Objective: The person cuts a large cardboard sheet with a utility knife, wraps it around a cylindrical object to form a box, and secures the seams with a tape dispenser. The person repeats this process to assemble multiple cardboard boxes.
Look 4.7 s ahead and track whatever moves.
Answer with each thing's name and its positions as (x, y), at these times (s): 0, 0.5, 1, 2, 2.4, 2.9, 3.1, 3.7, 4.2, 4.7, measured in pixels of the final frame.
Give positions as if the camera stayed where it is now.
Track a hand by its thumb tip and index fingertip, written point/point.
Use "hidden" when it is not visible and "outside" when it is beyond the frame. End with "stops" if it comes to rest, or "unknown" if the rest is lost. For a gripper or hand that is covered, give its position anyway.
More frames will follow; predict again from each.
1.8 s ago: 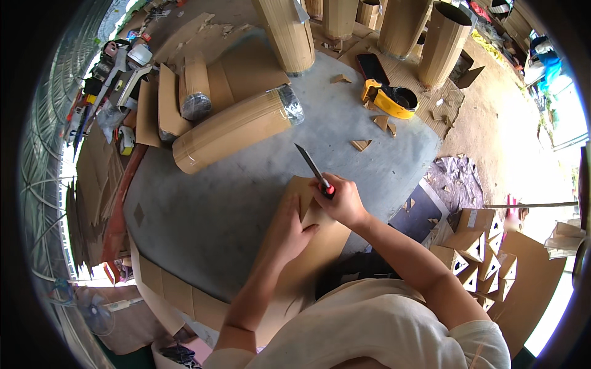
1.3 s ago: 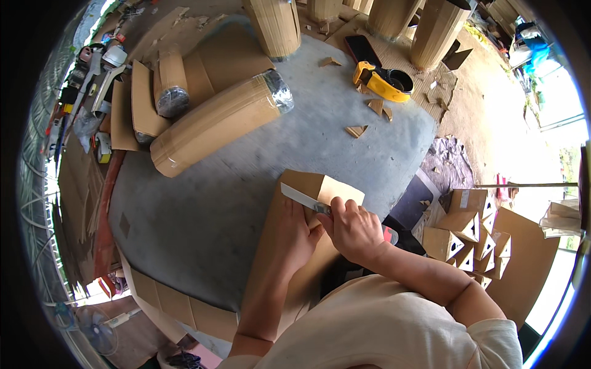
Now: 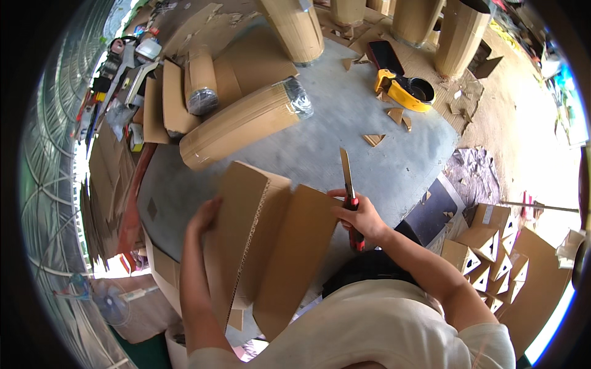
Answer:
creased three-panel cardboard sheet: (268, 247) (307, 251) (313, 249) (318, 249) (302, 249) (259, 251) (251, 248) (298, 253) (308, 238) (305, 270)
red and black utility knife: (351, 200) (348, 187) (349, 220) (386, 166) (398, 146) stops
cardboard-wrapped cylinder: (246, 121) (246, 121) (246, 121) (246, 121) (246, 121) (246, 121) (246, 121) (247, 123) (244, 152) (252, 157)
left hand: (223, 199)/(231, 204) (336, 230)/(312, 193) (335, 229)/(323, 195) (329, 229)/(313, 197) (242, 241)/(236, 240) (177, 257)/(180, 256) (175, 264)/(177, 262) (276, 341)/(278, 341) (312, 313)/(318, 316) (308, 334)/(319, 342)
right hand: (330, 209)/(328, 201) (333, 197)/(346, 179) (334, 224)/(352, 222) (448, 163)/(454, 165) (356, 227)/(362, 189) (313, 207)/(320, 184) (293, 183)/(289, 160) (265, 109)/(269, 81) (300, 136)/(289, 106) (283, 128)/(285, 117)

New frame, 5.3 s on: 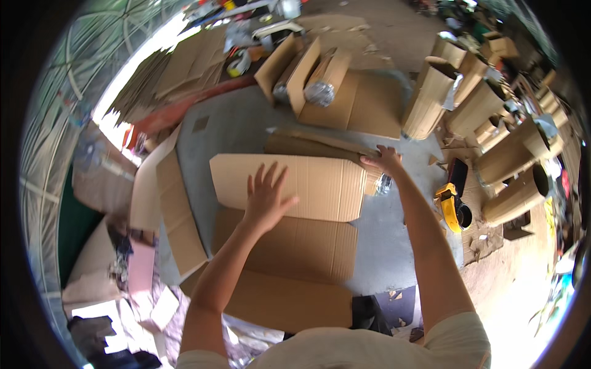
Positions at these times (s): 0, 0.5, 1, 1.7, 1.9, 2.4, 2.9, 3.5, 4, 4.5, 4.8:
creased three-panel cardboard sheet: (284, 244) (276, 236) (276, 236) (276, 236) (276, 236) (276, 236) (276, 236) (276, 236) (276, 236) (275, 226) (265, 245)
cardboard-wrapped cylinder: (328, 151) (335, 143) (356, 105) (253, 226) (237, 225) (218, 218) (200, 223) (231, 231) (252, 226) (262, 226) (267, 226)
small white paper label: (272, 130) (272, 130) (272, 130) (272, 130) (272, 130) (167, 196) (393, 216) (399, 213) stops
left hand: (292, 197)/(283, 172) (285, 129)/(275, 129) (314, 80)/(296, 55) (221, 230)/(211, 223) (208, 218)/(208, 222) (180, 196)/(185, 200) (154, 342)/(177, 322) outside (272, 251)/(271, 215) unknown
right hand: (361, 160)/(381, 148) (388, 143)/(393, 157) (435, 163)/(416, 157) (323, 209)/(333, 201) (281, 200)/(288, 186) (261, 225)/(264, 205) (384, 224)/(396, 216) (314, 227)/(322, 208) (335, 199)/(342, 185) (331, 165)/(329, 149) (323, 219)/(317, 211)

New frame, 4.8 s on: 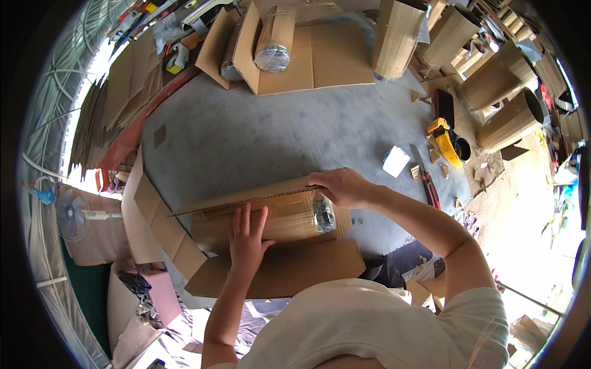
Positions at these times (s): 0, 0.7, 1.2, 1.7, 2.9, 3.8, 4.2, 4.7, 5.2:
creased three-panel cardboard sheet: (270, 235) (269, 220) (271, 226) (270, 226) (275, 233) (287, 230) (282, 232) (284, 240) (291, 230)
cardboard-wrapped cylinder: (265, 221) (273, 218) (273, 218) (273, 218) (268, 233) (292, 209) (292, 215) (319, 204) (259, 246)
yellow tape dispenser: (448, 142) (448, 142) (448, 142) (448, 142) (448, 142) (448, 142) (450, 143) (293, 229) (287, 233)
left hand: (271, 245)/(263, 212) (284, 235)/(269, 194) (281, 243)/(262, 209) (276, 248)/(256, 213) (270, 245)/(258, 230) (281, 235)/(270, 215) (283, 240)/(270, 222) (290, 242)/(287, 222) (265, 201)/(284, 209)
right hand: (320, 194)/(311, 187) (320, 218)/(310, 184) (347, 192)/(349, 184) (327, 193)/(326, 169) (313, 225)/(298, 209) (375, 174)/(383, 162) (447, 156)/(457, 154) (325, 258)/(329, 250) (308, 272)/(324, 262)

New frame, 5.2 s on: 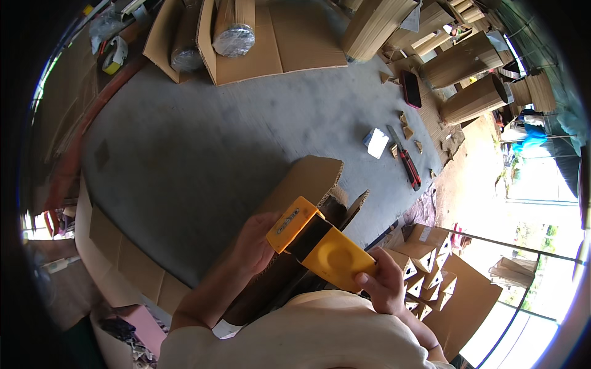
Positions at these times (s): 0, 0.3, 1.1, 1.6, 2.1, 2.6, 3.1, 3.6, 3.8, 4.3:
creased three-panel cardboard sheet: (286, 240) (286, 240) (286, 240) (286, 240) (301, 229) (286, 232) (290, 248) (283, 259) (278, 270) (288, 261)
yellow tape dispenser: (321, 246) (317, 244) (362, 242) (366, 240) (363, 230) (363, 228) (386, 245) (384, 247) (387, 251) (364, 239)
left hand: (273, 215)/(295, 217) (290, 213)/(302, 215) (293, 171)/(293, 174) (300, 178)/(298, 175) (307, 200)/(295, 169) (335, 254)/(316, 201) (312, 222)/(306, 205) (299, 213)/(296, 200) (300, 212)/(298, 209) (306, 205)/(300, 197)
right hand: (353, 278)/(358, 262) (341, 284)/(351, 246) (387, 292)/(379, 252) (395, 289)/(379, 250) (390, 272)/(375, 238) (388, 270)/(376, 231) (393, 257)/(382, 228) (380, 252)/(377, 228) (390, 241)/(373, 221) (361, 248)/(362, 229)

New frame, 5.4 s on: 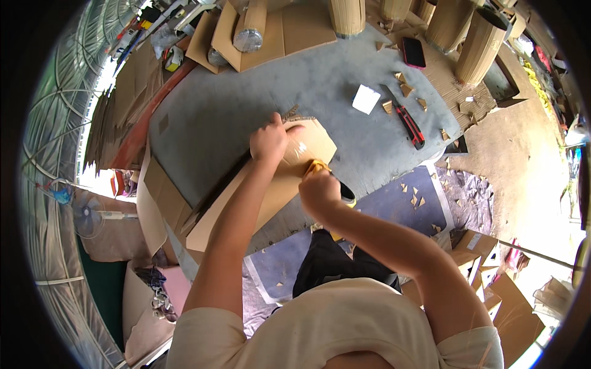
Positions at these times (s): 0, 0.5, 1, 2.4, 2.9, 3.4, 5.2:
creased three-panel cardboard sheet: (263, 184) (257, 185) (257, 185) (251, 189) (257, 185) (255, 184) (263, 188)
yellow tape dispenser: (327, 183) (329, 193) (260, 211) (249, 188) (273, 196) (290, 205) (240, 223)
left hand: (301, 129)/(272, 126) (279, 125)/(263, 115) (222, 164)/(230, 170) (253, 182)/(249, 166) (267, 163)/(251, 163) (275, 166)/(249, 145) (240, 178)/(244, 173)
right hand: (314, 191)/(316, 180) (334, 218)/(336, 188) (283, 246)/(263, 217) (270, 218)/(253, 181) (292, 226)/(276, 199) (291, 223)/(291, 201) (257, 251)/(236, 222)

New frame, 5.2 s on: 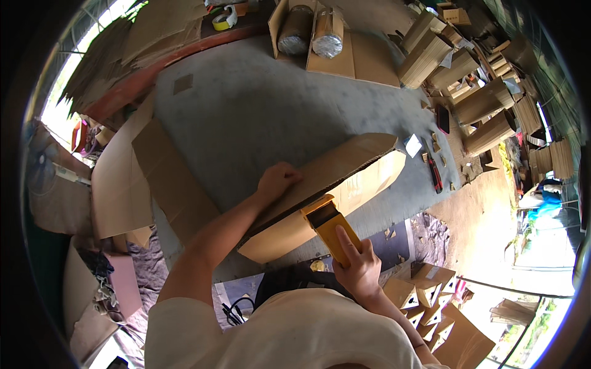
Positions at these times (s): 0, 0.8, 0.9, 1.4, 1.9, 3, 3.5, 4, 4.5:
creased three-panel cardboard sheet: (319, 196) (324, 196) (326, 197) (326, 192) (320, 212) (324, 198) (324, 209) (327, 204) (329, 200)
yellow tape dispenser: (332, 229) (344, 254) (338, 245) (341, 241) (328, 279) (308, 263) (312, 262) (323, 271) (310, 257)
left hand: (298, 179)/(297, 174) (321, 194)/(295, 184) (320, 199)/(294, 187) (320, 197)/(312, 163) (290, 249)/(307, 254) (273, 211)/(271, 198) (270, 249)/(280, 206) (290, 233)/(269, 213) (290, 233)/(274, 209)
right hand: (340, 259)/(340, 228) (345, 271)/(348, 246) (340, 264)/(341, 240) (324, 248)/(326, 241) (333, 301)/(340, 283) (321, 293)/(315, 266) (320, 282)/(319, 263) (324, 286)/(324, 267) (303, 268)/(303, 262)

